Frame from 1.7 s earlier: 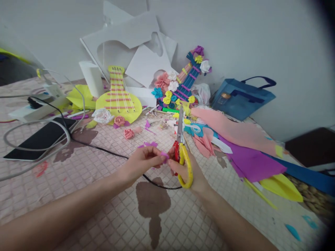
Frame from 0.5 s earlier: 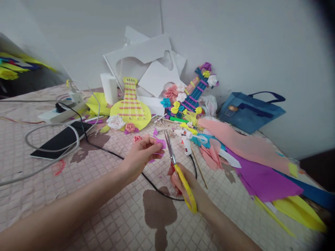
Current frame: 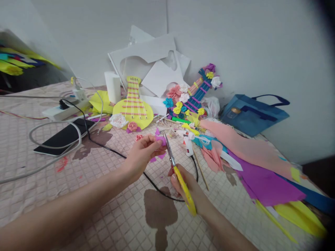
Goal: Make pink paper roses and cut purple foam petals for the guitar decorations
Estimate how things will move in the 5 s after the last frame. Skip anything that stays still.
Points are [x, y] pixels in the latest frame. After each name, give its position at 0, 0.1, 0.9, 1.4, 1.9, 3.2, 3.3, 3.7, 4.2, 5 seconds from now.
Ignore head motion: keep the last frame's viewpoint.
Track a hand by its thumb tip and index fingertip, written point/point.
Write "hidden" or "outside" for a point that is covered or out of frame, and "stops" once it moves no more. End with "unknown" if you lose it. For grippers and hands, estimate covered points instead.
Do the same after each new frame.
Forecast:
scissors with yellow and red handles: [174, 166] [174, 166] [173, 166] [174, 166] hidden [190, 159] [189, 158] [188, 157] [191, 158] [178, 165]
small purple petal piece: [162, 141] [162, 141] [162, 142] [162, 141] [163, 142] [175, 172] [176, 173] [172, 171] [173, 161] [165, 143]
left hand: [165, 141]/[160, 144] [165, 141]/[160, 144] [164, 142]/[160, 144] [164, 141]/[160, 144] [165, 140]/[160, 144] [177, 172]/[180, 166] [177, 177]/[179, 171] [177, 172]/[171, 173] [176, 160]/[168, 163] [167, 142]/[159, 144]

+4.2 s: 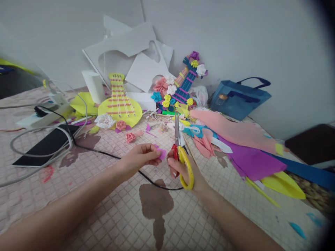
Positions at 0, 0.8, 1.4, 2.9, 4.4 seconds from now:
scissors with yellow and red handles: [179, 148] [168, 157] stops
small purple petal piece: [162, 153] [151, 137] [151, 137] [148, 136] [146, 141]
left hand: [164, 152]/[158, 156] [153, 136]/[146, 138] [153, 135]/[147, 139] [150, 134]/[146, 138] [149, 138]/[144, 140]
right hand: [168, 158]/[170, 159] [159, 171]/[169, 170] [161, 169]/[169, 169] [162, 169]/[171, 172] [161, 169]/[168, 172]

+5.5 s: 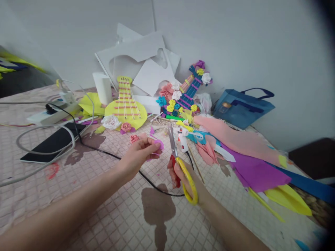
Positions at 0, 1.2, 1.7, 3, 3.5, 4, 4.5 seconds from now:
scissors with yellow and red handles: [176, 158] [171, 163] [175, 159] [184, 152] [180, 153] stops
small purple petal piece: [160, 146] [156, 141] [147, 142] hidden [149, 146] stops
small purple petal piece: [146, 157] [146, 157] [146, 157] [166, 158] [167, 168] [170, 163] [172, 167]
left hand: [163, 144]/[157, 147] [159, 140]/[154, 143] [148, 144]/[147, 144] [165, 160]/[160, 160] [168, 158]/[167, 160] [166, 160]/[167, 157] [169, 168]/[168, 168]
right hand: [172, 163]/[170, 170] [164, 174]/[173, 176] [169, 165]/[173, 171] [169, 166]/[175, 162] [170, 170]/[173, 164] [171, 167]/[174, 162] [170, 170]/[173, 164]

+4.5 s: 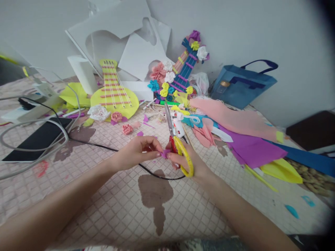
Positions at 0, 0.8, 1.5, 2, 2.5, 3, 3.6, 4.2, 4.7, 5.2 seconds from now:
left hand: [162, 155]/[161, 154] [163, 159]/[163, 156] [166, 157]/[161, 149] [165, 158]/[161, 150] [166, 161]/[162, 151] [167, 159]/[164, 159] [166, 156]/[162, 159] [166, 158]/[162, 159] [165, 148]/[165, 158] [169, 162]/[167, 163]

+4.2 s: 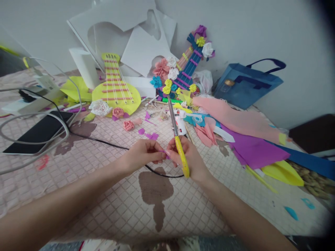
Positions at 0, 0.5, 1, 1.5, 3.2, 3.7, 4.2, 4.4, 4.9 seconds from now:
scissors with yellow and red handles: [176, 137] [180, 135] [178, 136] [177, 137] hidden [164, 149] stops
small purple petal piece: [166, 155] [166, 152] [164, 153] [163, 154] [145, 116] [150, 120] stops
left hand: [168, 156]/[163, 157] [167, 145]/[167, 156] [171, 159]/[168, 161] [170, 163]/[167, 162] [146, 116]/[142, 122] [150, 121]/[147, 127] stops

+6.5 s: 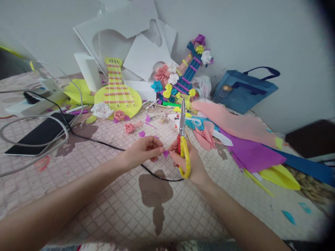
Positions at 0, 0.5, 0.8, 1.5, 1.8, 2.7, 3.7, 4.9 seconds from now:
left hand: [167, 151]/[163, 149] [169, 153]/[163, 147] [167, 155]/[163, 147] [164, 158]/[160, 150] [163, 156]/[161, 150] [166, 159]/[166, 157] [167, 154]/[163, 150] [167, 157]/[164, 150]

